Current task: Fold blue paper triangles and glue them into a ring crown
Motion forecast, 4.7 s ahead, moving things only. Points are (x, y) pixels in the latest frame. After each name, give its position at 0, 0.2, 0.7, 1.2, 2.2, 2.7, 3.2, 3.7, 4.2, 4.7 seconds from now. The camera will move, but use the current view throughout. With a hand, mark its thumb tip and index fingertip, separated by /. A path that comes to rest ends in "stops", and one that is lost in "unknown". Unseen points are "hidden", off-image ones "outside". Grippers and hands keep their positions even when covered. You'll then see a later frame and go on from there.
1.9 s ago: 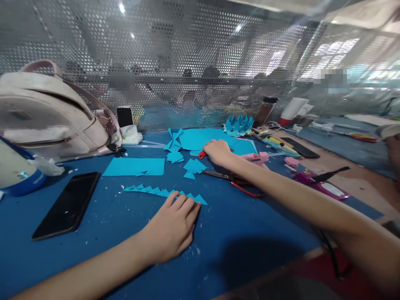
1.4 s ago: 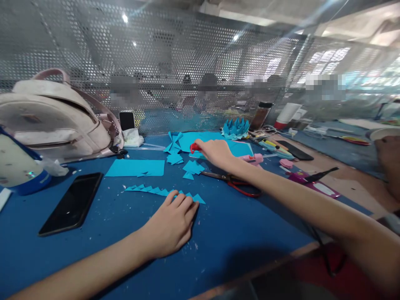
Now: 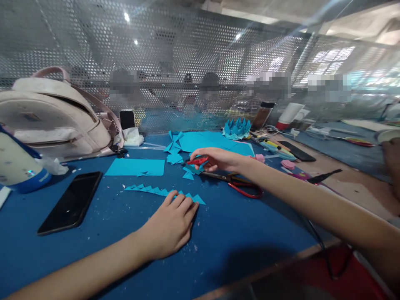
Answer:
red utility knife: (199, 162) (202, 163) (198, 154) (199, 164) (209, 167) (206, 169) stops
right hand: (194, 153)/(191, 160) (198, 156)/(196, 159) (196, 164)/(198, 151) (193, 175)/(196, 179) (196, 181)/(201, 184) (197, 182)/(204, 187) stops

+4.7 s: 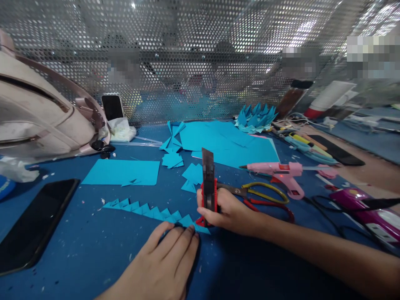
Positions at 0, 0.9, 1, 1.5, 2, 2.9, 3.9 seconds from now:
red utility knife: (209, 187) (210, 188) (208, 187) (206, 190) (204, 191) (205, 192) (198, 189)

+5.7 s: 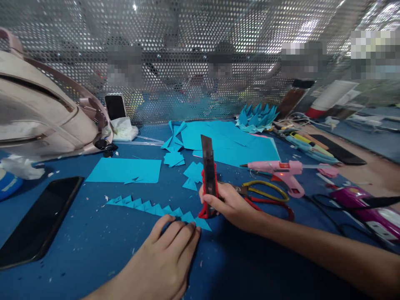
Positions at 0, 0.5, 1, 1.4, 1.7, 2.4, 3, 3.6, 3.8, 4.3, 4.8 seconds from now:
red utility knife: (209, 177) (204, 186) (203, 188) (203, 191) (202, 195) (203, 188) (203, 184) (203, 189) (205, 188) (203, 191) (208, 162)
left hand: (194, 258)/(203, 230) (194, 259)/(203, 230) (193, 260)/(202, 230) (192, 259)/(203, 229) (192, 259)/(203, 229) (193, 257)/(203, 229) (193, 258)/(203, 230) (193, 257)/(202, 230) (192, 258)/(203, 230) (194, 259)/(203, 230) (182, 245)/(200, 229)
right hand: (200, 194)/(204, 203) (192, 205)/(202, 211) (191, 206)/(202, 211) (190, 208)/(201, 210) (190, 212)/(202, 212) (193, 207)/(201, 210) (195, 203)/(203, 210) (194, 209)/(203, 212) (195, 207)/(203, 212) (195, 213)/(203, 217) (206, 175)/(200, 168)

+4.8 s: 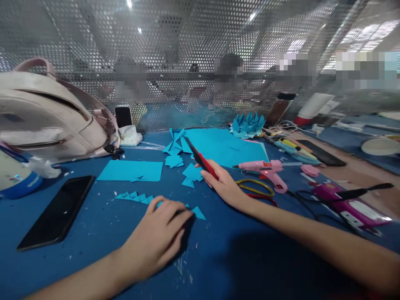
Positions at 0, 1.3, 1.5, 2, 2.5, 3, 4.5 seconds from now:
red utility knife: (202, 160) (211, 171) stops
strip of joined blue paper triangles: (160, 203) (157, 223) (161, 220) (138, 225) stops
small folded blue paper piece: (137, 178) (137, 178) (137, 178) (140, 176) (161, 187) (189, 191) (196, 207)
left hand: (181, 226)/(195, 214) (174, 227)/(171, 221) (175, 222)/(168, 221) (143, 180)/(139, 180) (159, 187)/(156, 190) (188, 190)/(189, 186) (192, 209)/(192, 209)
right hand: (201, 171)/(196, 166) (190, 223)/(190, 218) (188, 220)/(187, 212) (188, 212)/(183, 209) (188, 204)/(184, 202) (195, 196)/(195, 197) (204, 208)/(209, 214)

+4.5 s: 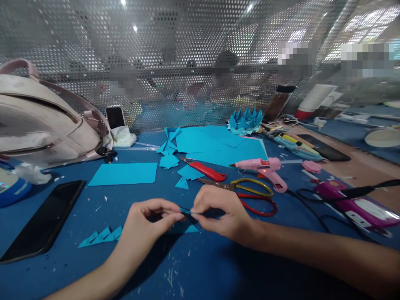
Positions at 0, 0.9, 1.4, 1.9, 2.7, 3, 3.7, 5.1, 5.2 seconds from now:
small folded blue paper piece: (186, 212) (188, 218) (187, 217) (186, 218) (186, 219) (188, 219) (185, 222) (184, 210) (184, 209)
left hand: (182, 215)/(182, 214) (185, 218)/(183, 217) (185, 219)/(183, 220) (182, 213)/(182, 216) (185, 217)/(185, 217) (187, 217)/(186, 219) (185, 215)/(182, 229) (177, 204)/(174, 212) (177, 204)/(174, 209)
right hand: (193, 213)/(199, 220) (195, 217)/(199, 227) (192, 220)/(194, 223) (189, 214)/(189, 217) (190, 219)/(191, 220) (191, 220)/(191, 224) (186, 222)/(186, 221) (182, 215)/(188, 214) (182, 214)/(189, 210)

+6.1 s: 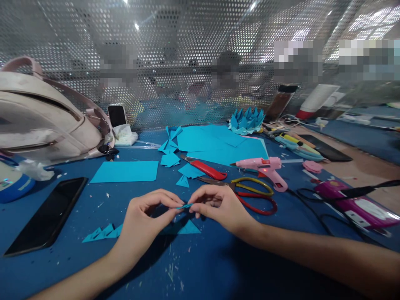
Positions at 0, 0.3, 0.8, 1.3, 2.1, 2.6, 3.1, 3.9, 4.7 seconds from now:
small folded blue paper piece: (186, 207) (185, 208) (183, 210) (186, 207) (183, 209) stops
left hand: (179, 208)/(181, 212) (178, 208)/(183, 214) (186, 215)/(187, 211) (182, 207)/(186, 207) (184, 205)/(186, 208) (185, 206)/(187, 208) (185, 210)/(185, 206) (182, 208)/(183, 207) (182, 206)/(186, 211)

